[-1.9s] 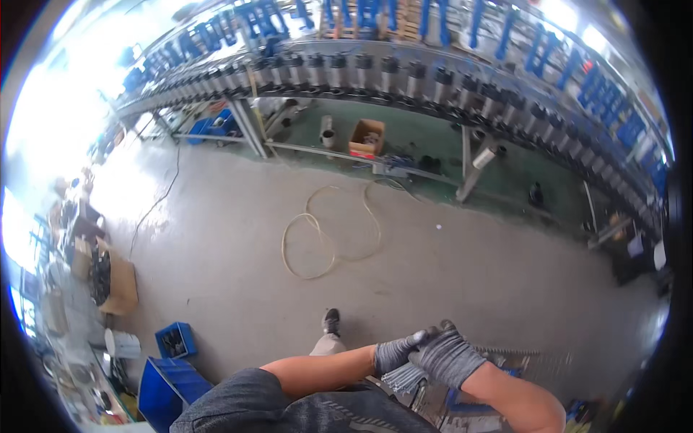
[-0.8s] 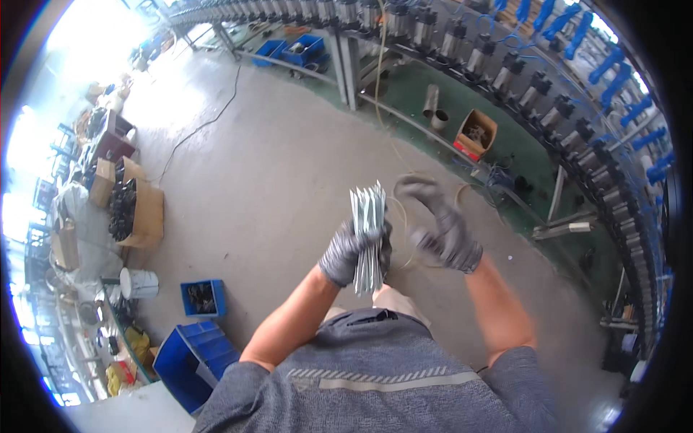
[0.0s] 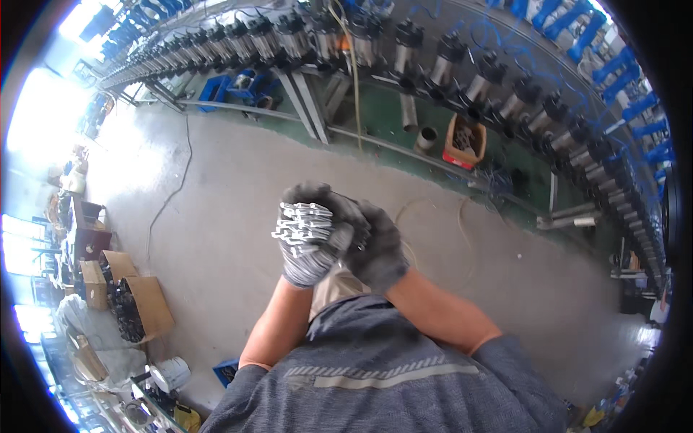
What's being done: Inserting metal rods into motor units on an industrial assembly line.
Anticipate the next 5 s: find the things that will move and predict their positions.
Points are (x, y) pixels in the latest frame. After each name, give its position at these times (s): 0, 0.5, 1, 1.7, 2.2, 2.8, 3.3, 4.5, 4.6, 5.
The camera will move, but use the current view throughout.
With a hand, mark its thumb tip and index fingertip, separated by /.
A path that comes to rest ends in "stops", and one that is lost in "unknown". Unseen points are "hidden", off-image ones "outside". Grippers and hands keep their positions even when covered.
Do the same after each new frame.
bundle of long silver metal rods: (312, 225) (312, 99) (364, 47) (375, 36) (381, 38) (373, 24) (377, 15) (375, 13) (376, 11) (374, 7)
long silver metal rod: hidden hidden hidden (385, 55) (428, 30) (430, 34) hidden hidden hidden hidden
left hand: (352, 233)/(323, 187) (317, 87)/(319, 82) (369, 41)/(371, 43) (378, 27)/(382, 32) (387, 34)/(391, 38) (376, 19)/(379, 21) (378, 12)/(382, 13) (375, 8)/(378, 13) (376, 6)/(379, 11) (373, 2)/(376, 3)
right hand: (362, 201)/(335, 196) (377, 101)/(348, 98) (391, 74)/(388, 76) (396, 68)/(403, 68) (455, 32)/(456, 32) (441, 33)/(441, 33) (393, 35)/(396, 43) (428, 19)/(427, 15) (427, 18)/(427, 14) (394, 25)/(396, 32)

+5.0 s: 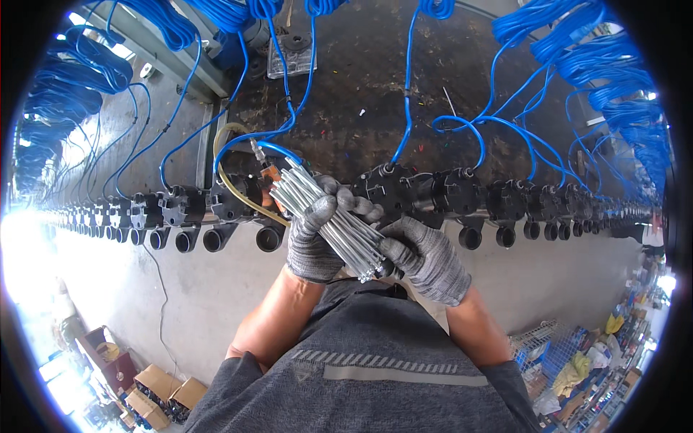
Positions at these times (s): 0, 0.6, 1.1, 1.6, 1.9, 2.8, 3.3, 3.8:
bundle of long silver metal rods: (331, 222) (345, 252) (320, 260) (319, 257) (335, 259) (349, 251) (345, 251) (357, 252)
long silver metal rod: hidden (445, 183) (455, 169) hidden hidden hidden hidden hidden
long silver metal rod: hidden hidden hidden hidden hidden (486, 224) (458, 217) hidden
left hand: (325, 208)/(327, 188) (348, 235)/(356, 219) (318, 242)/(328, 227) (316, 238)/(326, 223) (335, 245)/(343, 221) (348, 232)/(359, 221) (346, 232)/(351, 222) (360, 229)/(365, 221)
right hand: (380, 248)/(378, 232) (491, 190)/(484, 177) (479, 160)/(476, 150) (430, 205)/(429, 185) (381, 279)/(377, 269) (507, 238)/(507, 229) (479, 214)/(476, 206) (412, 267)/(414, 236)

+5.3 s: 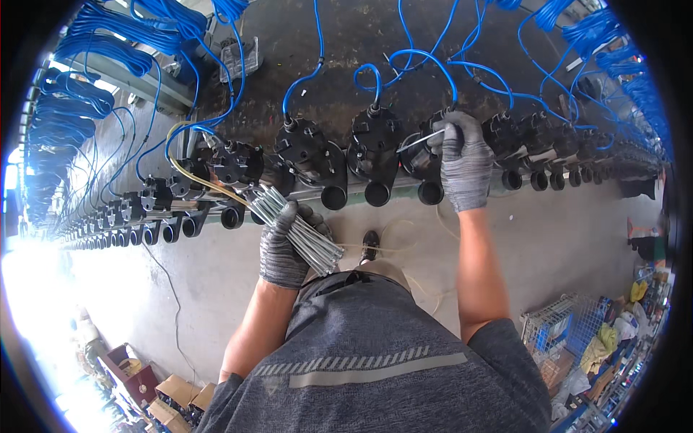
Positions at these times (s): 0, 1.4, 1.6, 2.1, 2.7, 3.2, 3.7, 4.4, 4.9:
bundle of long silver metal rods: (296, 229) (318, 193) (353, 200) (367, 206) (333, 194) (358, 196) (358, 198) (367, 194) (368, 201)
long silver metal rod: hidden (338, 173) (417, 115) (393, 74) hidden hidden hidden hidden hidden
long silver metal rod: hidden hidden hidden hidden hidden (447, 85) (433, 112) hidden hidden
long silver metal rod: hidden hidden hidden hidden hidden hidden hidden (392, 174) (452, 152)
left hand: (290, 208)/(298, 204) (324, 174)/(333, 172) (354, 180)/(357, 181) (354, 184)/(354, 181) (316, 168)/(328, 165) (353, 171)/(361, 169) (351, 178)/(358, 171) (360, 173)/(360, 162) (361, 180)/(367, 167)
right hand: (445, 125)/(443, 117) (382, 190)/(389, 184) (455, 109)/(449, 107) (408, 79)/(403, 76) (391, 181)/(393, 174) (487, 80)/(480, 72) (446, 99)/(439, 90) (429, 180)/(428, 182) (476, 147)/(470, 140)

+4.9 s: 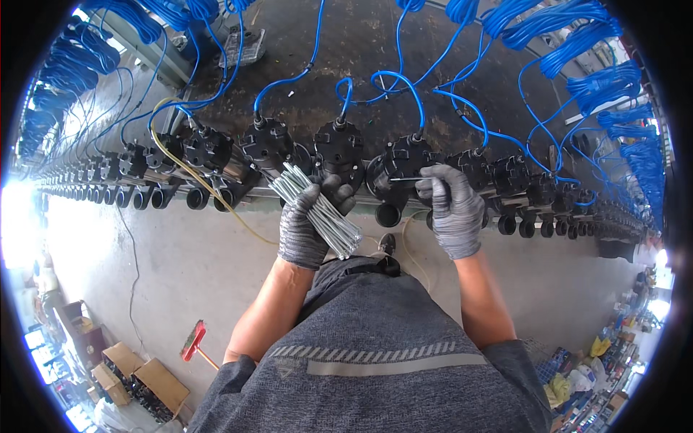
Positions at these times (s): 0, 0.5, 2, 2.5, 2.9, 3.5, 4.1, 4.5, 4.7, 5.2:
bundle of long silver metal rods: (315, 211) (314, 211) (358, 204) (364, 197) (356, 198) (365, 192) (367, 192) (365, 201) (365, 201) (357, 217)
long silver metal rod: hidden hidden hidden (374, 192) (478, 123) hidden hidden hidden hidden hidden
long silver metal rod: hidden hidden hidden hidden hidden hidden hidden (387, 183) (388, 192) (483, 183)
left hand: (312, 190)/(322, 178) (312, 194)/(313, 177) (358, 187)/(361, 171) (366, 185)/(365, 164) (360, 182)/(355, 171) (363, 178)/(355, 168) (374, 183)/(367, 163) (377, 181)/(374, 162) (381, 187)/(376, 166) (359, 189)/(364, 188)
right hand: (434, 179)/(429, 171) (381, 202)/(377, 189) (428, 183)/(425, 164) (400, 218)/(391, 220) (506, 148)/(499, 137) (435, 137)/(427, 124) (400, 218)/(397, 219) (416, 210)/(417, 200) (408, 214)/(409, 202) (509, 184)/(505, 174)

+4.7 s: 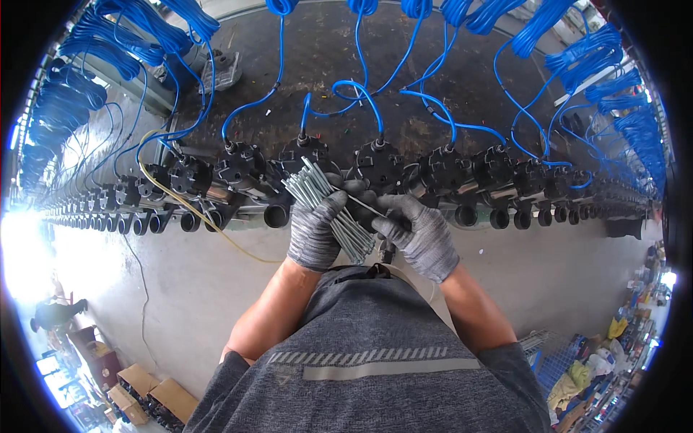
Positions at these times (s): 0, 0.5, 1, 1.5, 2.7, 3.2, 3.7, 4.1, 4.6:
bundle of long silver metal rods: (329, 212) (329, 228) (326, 227) (340, 216) (326, 225) (332, 220) (385, 220) (404, 230) (418, 209)
long silver metal rod: (355, 200) (455, 180) hidden hidden hidden hidden hidden hidden hidden
long silver metal rod: hidden hidden hidden (360, 216) (439, 154) hidden hidden hidden hidden
long silver metal rod: hidden hidden hidden hidden (361, 216) (359, 206) (503, 155) (470, 147) hidden
left hand: (342, 197)/(339, 176) (328, 200)/(334, 199) (322, 196)/(327, 198) (337, 177)/(347, 189) (336, 199)/(338, 195) (341, 193)/(341, 191) (391, 199)/(385, 197) (399, 205)/(392, 198) (409, 187)/(406, 179)
right hand: (377, 221)/(378, 208) (484, 177)/(478, 168) (451, 186)/(441, 169) (373, 245)/(378, 228) (448, 143)/(441, 130) (382, 226)/(388, 217) (522, 159)/(518, 148) (477, 145)/(475, 131) (465, 203)/(455, 187)

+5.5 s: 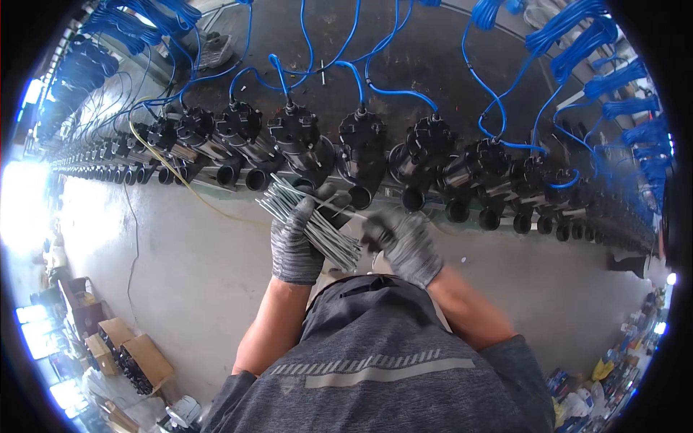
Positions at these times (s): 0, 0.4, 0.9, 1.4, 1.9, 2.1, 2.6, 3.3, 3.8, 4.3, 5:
bundle of long silver metal rods: (310, 223) (328, 221) (324, 183) (329, 163) (346, 162) (345, 159) (340, 147) (363, 150) (374, 178) (353, 176) (369, 160)
long silver metal rod: (330, 206) (410, 140) hidden hidden hidden hidden hidden hidden hidden hidden hidden
long silver metal rod: hidden hidden hidden hidden hidden hidden hidden hidden (437, 121) (426, 155) hidden
left hand: (308, 203)/(308, 191) (319, 199)/(317, 192) (310, 162)/(314, 153) (331, 141)/(332, 136) (348, 138)/(353, 137) (348, 133)/(353, 134) (337, 120)/(345, 120) (363, 130)/(361, 120) (377, 150)/(383, 150) (355, 147)/(357, 149) (369, 132)/(373, 128)
right hand: (370, 219)/(367, 221) (434, 126)/(425, 118) (388, 158)/(372, 139) (377, 180)/(378, 175) (465, 104)/(460, 94) (442, 114)/(440, 107) (401, 133)/(401, 120) (407, 181)/(410, 185) (488, 121)/(486, 111) (444, 159)/(441, 147) (409, 184)/(411, 182)

